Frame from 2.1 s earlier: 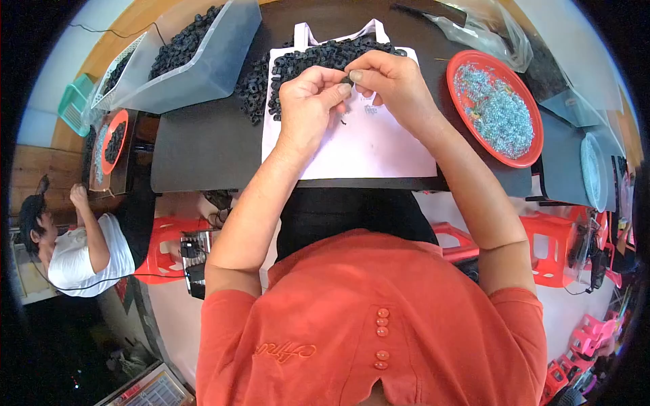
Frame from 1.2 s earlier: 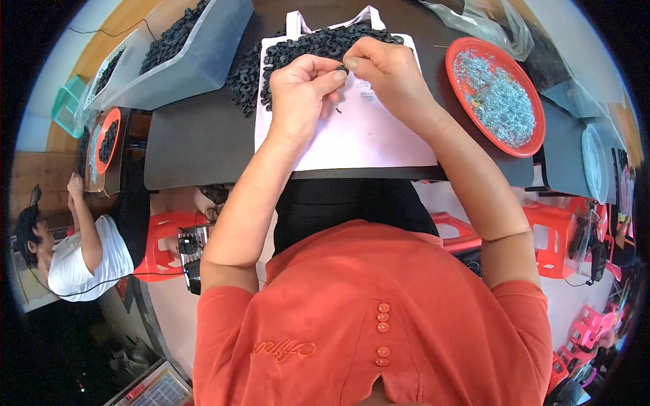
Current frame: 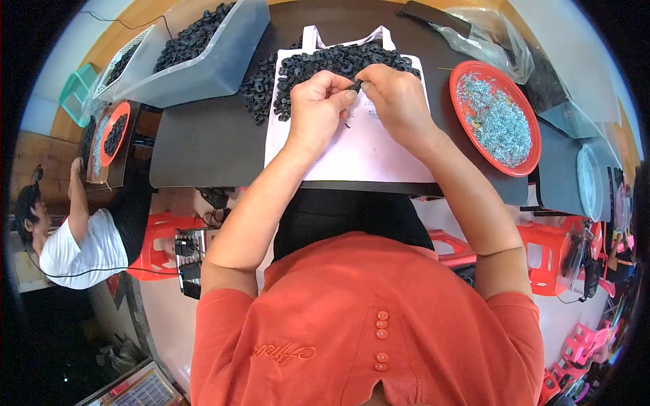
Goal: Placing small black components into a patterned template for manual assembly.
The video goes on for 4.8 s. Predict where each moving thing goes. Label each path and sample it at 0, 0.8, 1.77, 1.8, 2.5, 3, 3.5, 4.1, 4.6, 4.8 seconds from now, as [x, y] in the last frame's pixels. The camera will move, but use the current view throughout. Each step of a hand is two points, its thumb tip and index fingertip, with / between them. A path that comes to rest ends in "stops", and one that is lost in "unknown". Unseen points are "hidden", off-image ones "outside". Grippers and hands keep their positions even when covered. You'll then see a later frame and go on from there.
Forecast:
left hand: [354, 94]/[352, 91] [352, 100]/[349, 98] [354, 85]/[355, 87] [353, 86]/[355, 88] [352, 80]/[357, 86] [354, 84]/[358, 90] [297, 45]/[294, 48] [315, 96]/[319, 86] [304, 111]/[306, 95] [304, 120]/[304, 103]
right hand: [368, 86]/[362, 82] [365, 95]/[361, 88] [355, 96]/[362, 75] [354, 96]/[361, 73] [355, 99]/[368, 80] [356, 98]/[362, 77] [350, 95]/[361, 57] [401, 55]/[399, 42] [351, 109]/[351, 101] [353, 111]/[350, 101]

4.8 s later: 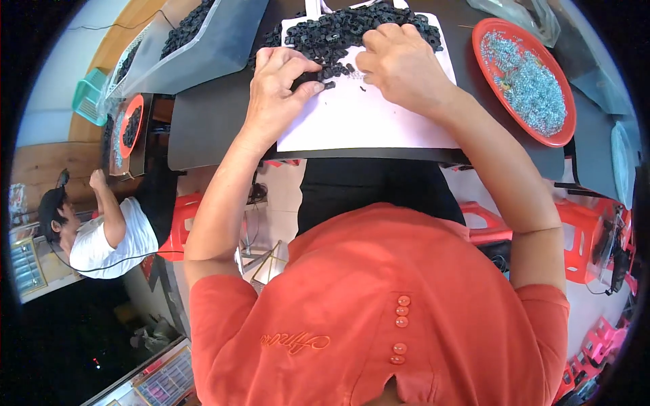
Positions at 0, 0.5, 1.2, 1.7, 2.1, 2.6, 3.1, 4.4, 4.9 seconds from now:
small black plastic component: hidden hidden hidden hidden hidden hidden [326, 50] [362, 50] [357, 58]
left hand: [318, 87]/[316, 69] [324, 86]/[322, 75] [354, 70]/[355, 63] [365, 41]/[372, 43] [284, 67]/[285, 60] [318, 63]/[309, 53] [330, 56]/[324, 51] [363, 55]/[365, 49] [356, 60]/[355, 54]
right hand: [370, 74]/[365, 64] [380, 62]/[371, 56] [386, 38]/[384, 30] [380, 44]/[375, 37] [374, 60]/[373, 52] [375, 87]/[371, 81] [374, 69]/[372, 61] [372, 45]/[371, 37] [366, 53]/[364, 45]

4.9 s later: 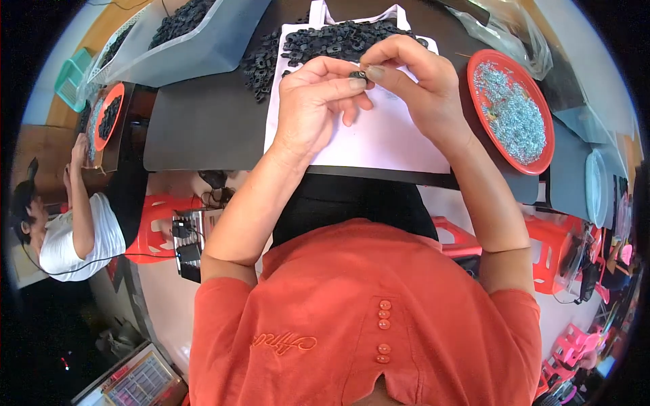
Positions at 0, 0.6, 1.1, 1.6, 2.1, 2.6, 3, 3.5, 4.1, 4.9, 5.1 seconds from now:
small black plastic component: [357, 76] [360, 79] [359, 79] [313, 55] [338, 63] [355, 72] [355, 74] [355, 75] [354, 76] [359, 78] [359, 80]
left hand: [357, 78]/[357, 71] [362, 87]/[358, 78] [360, 83]/[357, 76] [311, 57]/[314, 56] [341, 68]/[338, 64] [360, 78]/[355, 72] [357, 78]/[355, 74] [357, 79]/[354, 76] [356, 81]/[354, 78] [360, 85]/[358, 79] [359, 89]/[354, 85]
right hand: [371, 74]/[370, 65] [375, 71]/[372, 63] [370, 80]/[364, 68] [363, 88]/[361, 81] [369, 70]/[366, 65] [369, 62]/[367, 61] [370, 62]/[368, 61] [367, 67]/[367, 66] [367, 74]/[364, 69] [371, 82]/[373, 76] [366, 88]/[373, 83]

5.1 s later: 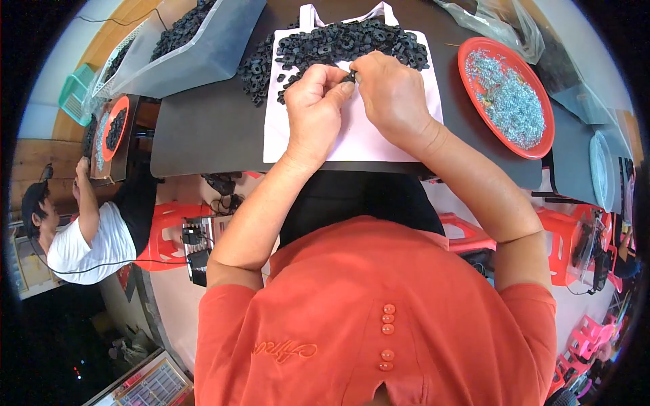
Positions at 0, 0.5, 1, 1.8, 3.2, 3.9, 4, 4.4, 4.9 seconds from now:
left hand: [350, 86]/[346, 82] [348, 86]/[344, 83] [340, 72]/[342, 70] outside [353, 67]/[349, 65] [330, 57]/[322, 49] [330, 57]/[323, 49] [328, 54]/[322, 47] [357, 66]/[358, 62]
right hand: [356, 84]/[363, 78] [351, 90]/[357, 81] [351, 80]/[352, 59] [386, 37]/[394, 9] [370, 70]/[362, 66] [379, 53]/[378, 55] [379, 53]/[378, 55] [380, 50]/[378, 52] [377, 53]/[372, 55]

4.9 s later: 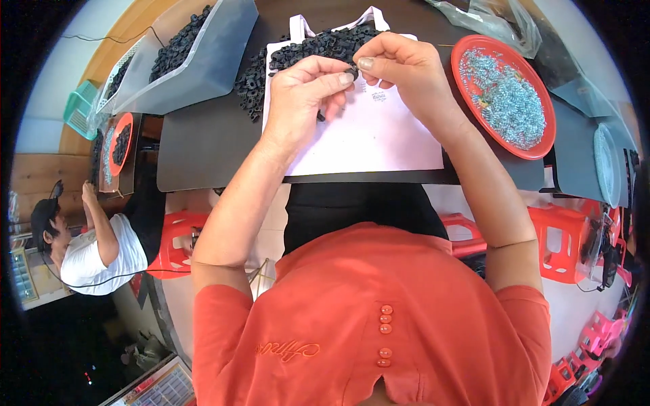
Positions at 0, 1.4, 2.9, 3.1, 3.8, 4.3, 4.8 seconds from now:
small black plastic component: [351, 73] [310, 117] [308, 49] [306, 50] [326, 58] [340, 66] [340, 69]
left hand: [347, 77]/[348, 73] [313, 123]/[311, 114] [301, 50]/[309, 48] [301, 54]/[307, 51] [323, 61]/[326, 55] [337, 68]/[336, 65] [341, 72]/[340, 69]
right hand: [365, 63]/[361, 65] [338, 90]/[342, 85] [311, 111]/[307, 102] [308, 108]/[304, 101] [353, 47]/[351, 52] [348, 55]/[346, 62] [352, 65]/[352, 64]

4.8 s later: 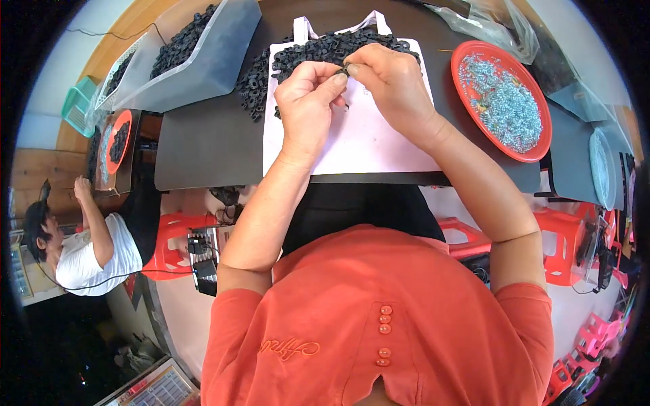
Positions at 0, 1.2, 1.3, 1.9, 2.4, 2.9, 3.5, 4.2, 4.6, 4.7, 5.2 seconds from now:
left hand: [343, 75]/[342, 72] [352, 84]/[348, 84] [352, 84]/[348, 84] [343, 74]/[345, 76] [342, 72]/[351, 82] [189, 21]/[189, 21] [315, 80]/[310, 69] [362, 92]/[363, 87] [363, 75]/[359, 65] [357, 70]/[352, 60] [295, 64]/[291, 58]
right hand: [354, 67]/[353, 67] [351, 87]/[361, 82] [351, 87]/[360, 82] [344, 93]/[354, 78] [350, 93]/[364, 84] [372, 48]/[383, 28] [381, 52]/[383, 48] [388, 48]/[390, 46] [377, 62]/[373, 63] [368, 66]/[362, 66] [354, 89]/[354, 86]

